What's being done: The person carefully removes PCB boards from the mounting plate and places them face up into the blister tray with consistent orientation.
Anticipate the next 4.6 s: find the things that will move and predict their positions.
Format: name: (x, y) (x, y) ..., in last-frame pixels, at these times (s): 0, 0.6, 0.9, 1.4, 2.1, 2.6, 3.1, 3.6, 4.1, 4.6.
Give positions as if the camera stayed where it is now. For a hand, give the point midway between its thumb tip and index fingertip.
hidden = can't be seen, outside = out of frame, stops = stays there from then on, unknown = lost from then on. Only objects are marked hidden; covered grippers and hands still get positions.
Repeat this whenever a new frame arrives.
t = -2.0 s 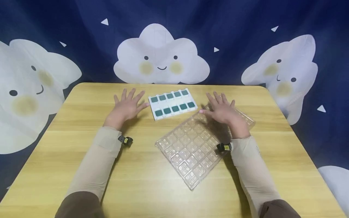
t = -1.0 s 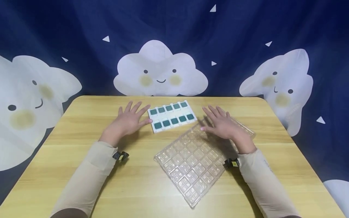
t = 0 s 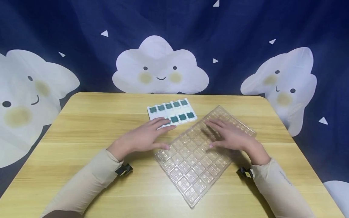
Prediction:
clear plastic blister tray: (205, 154) (205, 154) (205, 154) (205, 153) (206, 154) (207, 153) (210, 153) (217, 152) (225, 150) (228, 149)
left hand: (171, 137) (176, 150) (177, 155) (175, 163) (175, 160) (183, 171) (183, 167) (185, 161) (190, 163) (192, 159)
right hand: (207, 134) (208, 140) (208, 141) (209, 144) (210, 148) (210, 152) (210, 154) (213, 154) (217, 153) unknown

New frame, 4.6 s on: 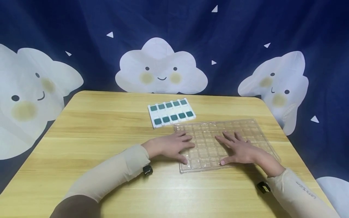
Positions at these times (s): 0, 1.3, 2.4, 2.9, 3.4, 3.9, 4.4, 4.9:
white mounting plate: (172, 113) (172, 113) (169, 113) (164, 114) (158, 115) (156, 116) (155, 115) (150, 116)
small green square PCB: (183, 102) (183, 102) (180, 102) (176, 103) (171, 104) (170, 105) (169, 105) (165, 106)
small green square PCB: (189, 114) (189, 114) (187, 115) (181, 116) (176, 117) (175, 117) (174, 118) (168, 119)
left hand: (191, 155) (170, 122) (160, 120) unknown

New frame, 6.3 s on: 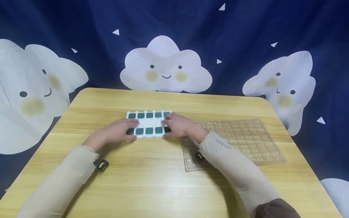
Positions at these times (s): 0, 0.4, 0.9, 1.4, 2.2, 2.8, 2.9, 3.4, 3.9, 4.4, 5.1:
clear plastic blister tray: (231, 144) (231, 144) (231, 144) (231, 144) (231, 144) (235, 146) (235, 145) (236, 140) (232, 136) stops
white mounting plate: (149, 124) (150, 128) (152, 134) (154, 139) (156, 144) (157, 144) (158, 144) (157, 143) (161, 144) stops
small green square PCB: (166, 114) (168, 119) (170, 123) (173, 129) (176, 133) (177, 133) (177, 133) (177, 133) (179, 134) stops
small green square PCB: (167, 130) (169, 135) (171, 140) (174, 146) (176, 153) (177, 153) (178, 153) (178, 153) (181, 153) stops
left hand: (136, 131) (136, 135) (137, 141) unknown
right hand: (160, 130) (162, 135) (164, 141) (167, 147) (175, 149) (191, 144) (192, 143) (193, 136) (191, 133) (191, 130) (183, 126)

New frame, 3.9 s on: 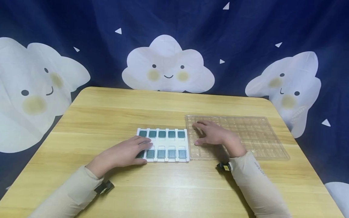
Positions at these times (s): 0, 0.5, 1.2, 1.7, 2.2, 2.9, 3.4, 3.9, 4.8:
left hand: (148, 154) (141, 154) (140, 152) (142, 153) stops
right hand: (193, 134) (193, 131) (184, 126) (182, 130) (181, 130) (180, 133) (180, 135) (179, 135) (180, 132)

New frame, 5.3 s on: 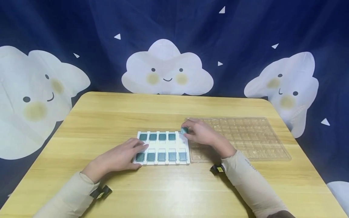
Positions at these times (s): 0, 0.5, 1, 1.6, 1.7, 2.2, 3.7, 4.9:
small green square PCB: (185, 131) (188, 128) (190, 125) (191, 121) stops
right hand: (182, 132) (185, 129) (187, 126) (189, 122) (190, 121) (190, 121) (186, 132) (182, 152)

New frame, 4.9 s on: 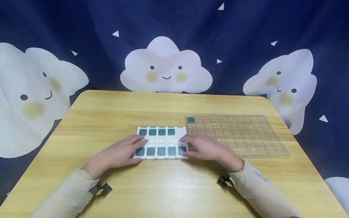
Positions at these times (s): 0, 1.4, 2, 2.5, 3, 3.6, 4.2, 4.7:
small green square PCB: (182, 151) (183, 151) (184, 149) (187, 144) (191, 138) (193, 129) (194, 125) (196, 121)
right hand: (181, 149) (180, 153) (182, 151) (185, 146) (188, 140) (191, 131) (192, 126) (193, 122)

